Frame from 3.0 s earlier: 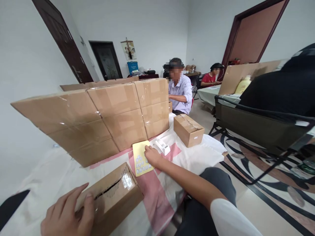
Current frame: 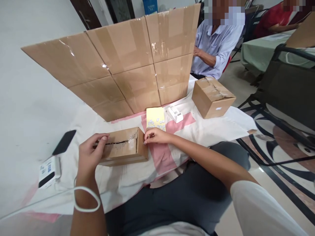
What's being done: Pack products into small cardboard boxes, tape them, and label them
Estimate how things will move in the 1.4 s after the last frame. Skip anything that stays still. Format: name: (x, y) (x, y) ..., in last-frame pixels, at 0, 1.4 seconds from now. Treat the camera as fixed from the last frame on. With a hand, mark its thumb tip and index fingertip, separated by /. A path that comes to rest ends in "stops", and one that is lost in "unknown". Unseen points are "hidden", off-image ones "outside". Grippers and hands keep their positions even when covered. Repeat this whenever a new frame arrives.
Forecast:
small brown cardboard box: (123, 146) (124, 159)
left hand: (105, 138)/(108, 137) (114, 136)/(116, 134)
right hand: (143, 144)/(145, 142) (142, 170)/(136, 147)

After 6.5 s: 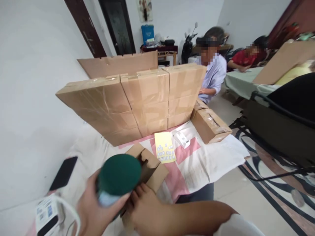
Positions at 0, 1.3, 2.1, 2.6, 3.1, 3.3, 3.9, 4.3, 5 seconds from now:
small brown cardboard box: (145, 174) (143, 192) (139, 188) (138, 185) (138, 185) (139, 186) (139, 185) (138, 184) (135, 185)
green cylindrical can: (117, 180) (139, 184) (138, 179) hidden hidden hidden hidden hidden hidden
left hand: (128, 178)/(114, 165) (125, 201)/(119, 206) (117, 212)/(117, 205) (118, 206)/(126, 186) (131, 204)/(138, 182) (132, 203)/(139, 183) (134, 203)/(139, 183) (136, 202)/(138, 183) (134, 201)/(137, 180)
right hand: (130, 224)/(129, 205) (155, 181)/(157, 173) (156, 174)/(153, 174) (156, 172)/(159, 150) (186, 137)/(186, 141) (184, 137)/(186, 141) (181, 138)/(189, 141) (185, 142)/(195, 148) (186, 145)/(191, 151)

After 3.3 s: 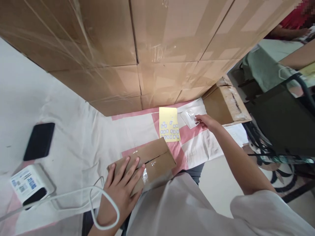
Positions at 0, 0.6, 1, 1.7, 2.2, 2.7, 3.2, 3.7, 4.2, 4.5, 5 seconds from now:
small brown cardboard box: (144, 167) (144, 166) (143, 165) (139, 164) (153, 165) (149, 167) (154, 166) (149, 165) (150, 163) (152, 161) (155, 160)
strip of clear tape: hidden hidden hidden (196, 127) (194, 153) (170, 189) (168, 155) (159, 164) stops
left hand: (137, 182)/(145, 165) (139, 182)/(144, 165) (142, 182)/(144, 165) (138, 180)/(143, 163) (169, 172)/(170, 161) (161, 192)/(167, 197) (150, 165)/(148, 172) (154, 154)/(147, 150) (151, 147)/(147, 143) (148, 143)/(147, 139) (148, 144)/(147, 141)
right hand: (194, 117)/(196, 121) (192, 118)/(200, 122) (198, 124)/(206, 132) (196, 126)/(200, 133) (194, 154)/(201, 168) (174, 186)/(180, 192) (181, 150)/(182, 151) (162, 161)/(165, 145) (163, 163)/(163, 146) (172, 127)/(170, 126) (163, 125)/(163, 125)

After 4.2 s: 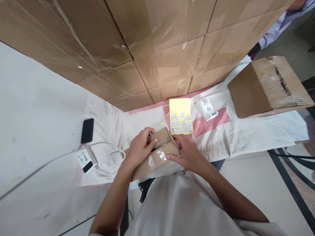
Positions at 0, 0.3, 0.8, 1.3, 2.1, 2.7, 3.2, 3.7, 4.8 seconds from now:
small brown cardboard box: (153, 154) (154, 153) (155, 152) (155, 152) (157, 157) (156, 158) (176, 175) (301, 146) (248, 83)
left hand: (156, 140)/(154, 136) (153, 135)/(154, 132) (153, 136)/(154, 134) (153, 136)/(154, 134) (154, 151)/(157, 141) (155, 151)/(156, 144) (140, 159)/(152, 140) (148, 137)/(155, 132) (88, 85)/(91, 85)
right hand: (168, 155)/(171, 139) (182, 120)/(180, 119) (174, 118)/(175, 118) (180, 121)/(181, 119) (171, 150)/(164, 137) (174, 169)/(163, 138) (201, 200)/(203, 159) (270, 157)/outside (103, 119)/(110, 109)

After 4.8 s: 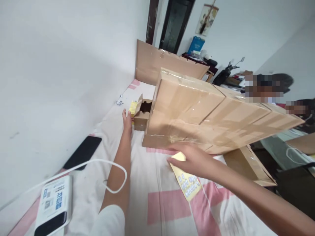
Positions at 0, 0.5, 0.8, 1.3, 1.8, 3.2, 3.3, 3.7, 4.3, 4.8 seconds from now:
narrow brown cardboard box: (143, 113) (142, 111) (123, 116) (164, 205) (169, 195) (166, 190) (169, 192) (162, 196) (168, 199) (168, 196)
yellow product carton: (133, 108) (138, 139) (143, 164) outside outside (165, 197) (165, 197) (165, 197) hidden hidden
right hand: (168, 161)/(166, 150) (125, 112)/(133, 109) (120, 132)/(114, 131) outside (194, 211)/(192, 218) (195, 213)/(201, 199) (198, 213)/(209, 190) (186, 206)/(181, 194) (209, 190)/(207, 179) (222, 175)/(223, 181)

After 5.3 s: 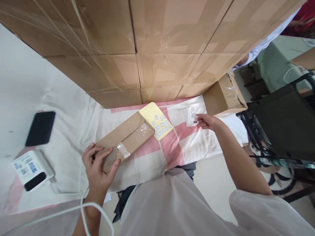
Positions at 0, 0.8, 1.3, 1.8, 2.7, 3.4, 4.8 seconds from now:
narrow brown cardboard box: (124, 141) (123, 141) (124, 140) (123, 140) (126, 140) (129, 137) (131, 135)
strip of clear tape: hidden hidden (191, 121) (181, 130) (149, 162) (141, 142) (144, 132)
left hand: (117, 157)/(113, 151) (117, 156)/(113, 149) (116, 156)/(113, 148) (116, 155)/(114, 146) (146, 164)/(148, 166) (124, 144)/(112, 143) (116, 136)/(116, 137)

